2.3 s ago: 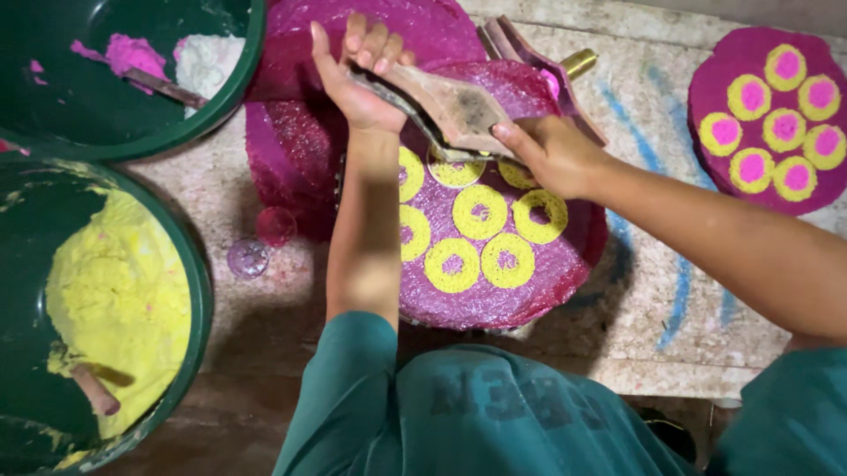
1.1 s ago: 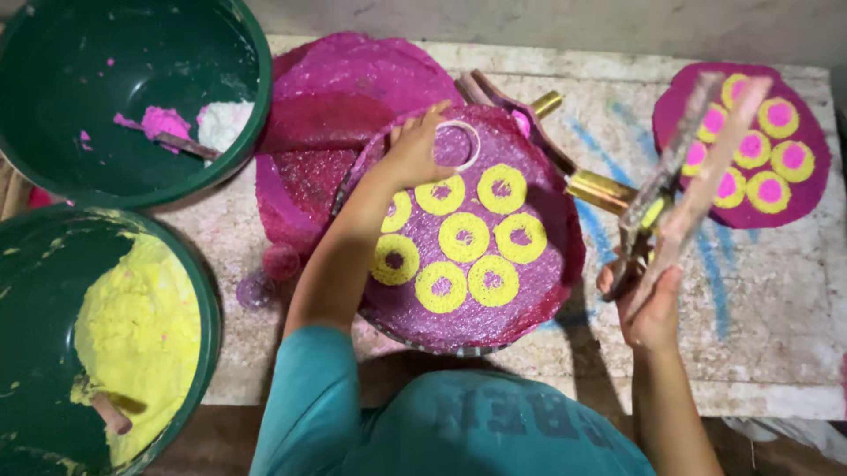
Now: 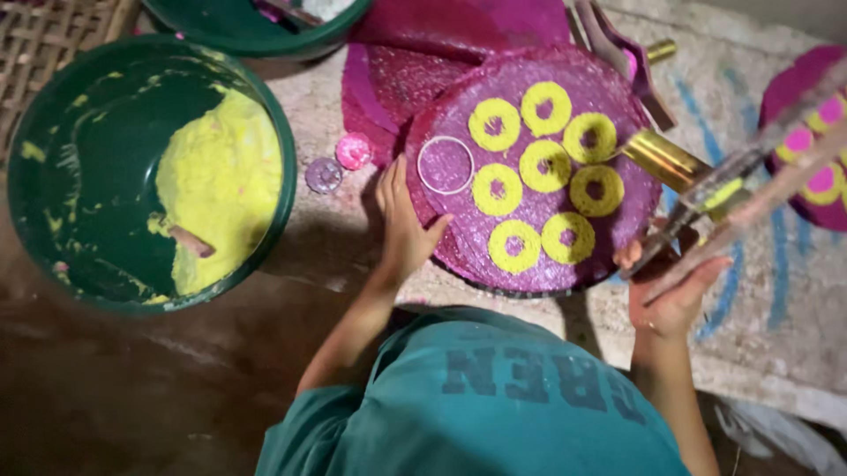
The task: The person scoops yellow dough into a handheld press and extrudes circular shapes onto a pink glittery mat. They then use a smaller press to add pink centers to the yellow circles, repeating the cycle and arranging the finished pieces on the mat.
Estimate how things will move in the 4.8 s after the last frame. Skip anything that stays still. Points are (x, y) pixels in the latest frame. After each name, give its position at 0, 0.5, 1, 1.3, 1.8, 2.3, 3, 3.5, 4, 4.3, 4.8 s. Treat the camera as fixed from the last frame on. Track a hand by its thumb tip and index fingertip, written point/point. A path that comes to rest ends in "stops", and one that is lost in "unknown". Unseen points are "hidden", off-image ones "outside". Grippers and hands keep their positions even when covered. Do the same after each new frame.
wooden press with brass barrel for yellow dough: (715, 212) (681, 216) (464, 133) (429, 126) (440, 115) (487, 112) (589, 22) outside (495, 8) stops
smaller wooden press for pink dough: (622, 59) (622, 59) (622, 59) (622, 59) (622, 59) (622, 59) (622, 59) (622, 59) (628, 73) (739, 7) (484, 131)
thin white plastic ring: (446, 165) (454, 167) (445, 165) (438, 164) (438, 164) (438, 164) (410, 143) (372, 252) (380, 251) hidden hidden
left hand: (447, 215)/(402, 162) (456, 200)/(434, 121) (394, 53)/(417, 69) (361, 65)/(375, 88) (379, 49)/(390, 76) (421, 64)/(434, 66) (413, 189)/(392, 122) (386, 260)/(351, 215) (385, 250)/(352, 200) (432, 176)/(417, 125) (383, 46)/(403, 52)
right hand: (732, 268)/(657, 234) (691, 285)/(626, 256) (536, 160)/(528, 199) (491, 149)/(514, 191) (494, 138)/(505, 157) (549, 134)/(560, 158) (606, 68)/(601, 93) (531, 27)/(544, 2) (652, 114)/(662, 101) (733, 67)/(721, 76) (542, 146)/(535, 197)

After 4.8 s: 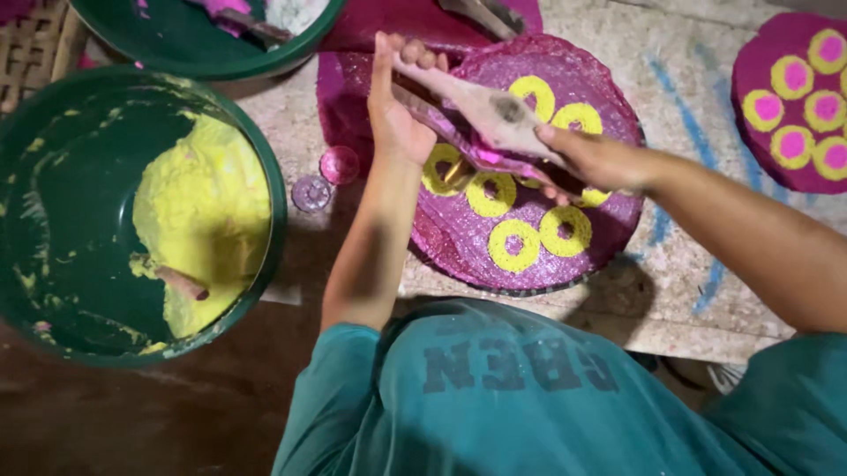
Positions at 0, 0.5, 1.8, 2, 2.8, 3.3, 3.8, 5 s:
smaller wooden press for pink dough: (490, 126) (467, 132) (550, 188) (553, 193) (609, 187) (598, 168) (567, 131) (411, 267)
left hand: (375, 46)/(395, 50) (366, 62)/(381, 74) (470, 95)/(475, 116) (479, 108)/(484, 129) (541, 92)/(546, 114) (538, 73)/(538, 97) (500, 34)/(502, 59) (418, 274)/(421, 222)
right hand: (545, 133)/(540, 183) (510, 150)/(521, 184) (599, 210)/(599, 255) (588, 218)/(581, 232) (646, 211)/(643, 236) (631, 195)/(619, 206) (601, 152)/(596, 171) (494, 312)/(500, 251)

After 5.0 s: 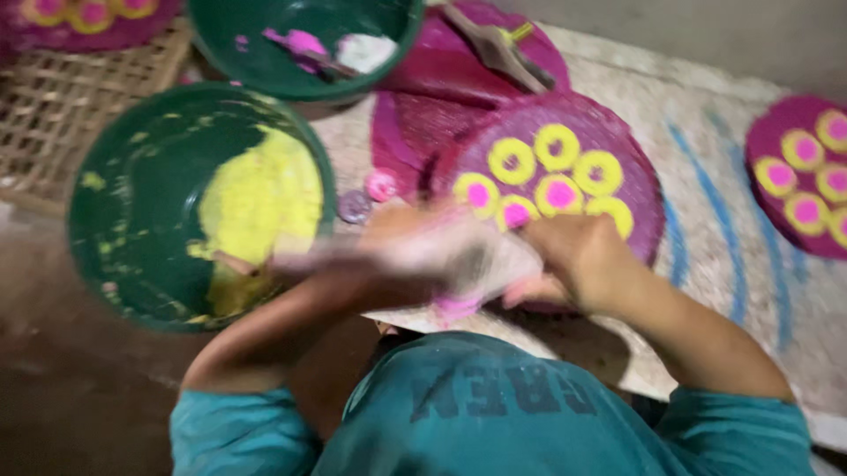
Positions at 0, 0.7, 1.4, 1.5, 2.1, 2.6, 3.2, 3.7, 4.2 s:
smaller wooden press for pink dough: (450, 262) (222, 340) (156, 9) (172, 3) (214, 9) (221, 11) outside (212, 74) (231, 163)
wooden spatula with pink dough on it: (327, 65) (327, 65) hidden hidden hidden hidden (326, 22) (289, 39) (287, 103)
left hand: (454, 274)/(460, 232) (213, 335)/(236, 321) (185, 51)/(189, 51) (196, 38)/(197, 35) (240, 27)/(233, 18) (244, 24)/(231, 13) (197, 12)/outside (234, 85)/(181, 23) (251, 188)/(229, 148)
right hand: (519, 303)/(527, 252) (270, 315)/(298, 304) (294, 55)/(297, 34) (305, 63)/(305, 53) (337, 87)/(338, 85) (357, 63)/(359, 64) (347, 32)/(332, 20) (295, 69)/(273, 59) (284, 118)/(271, 116)

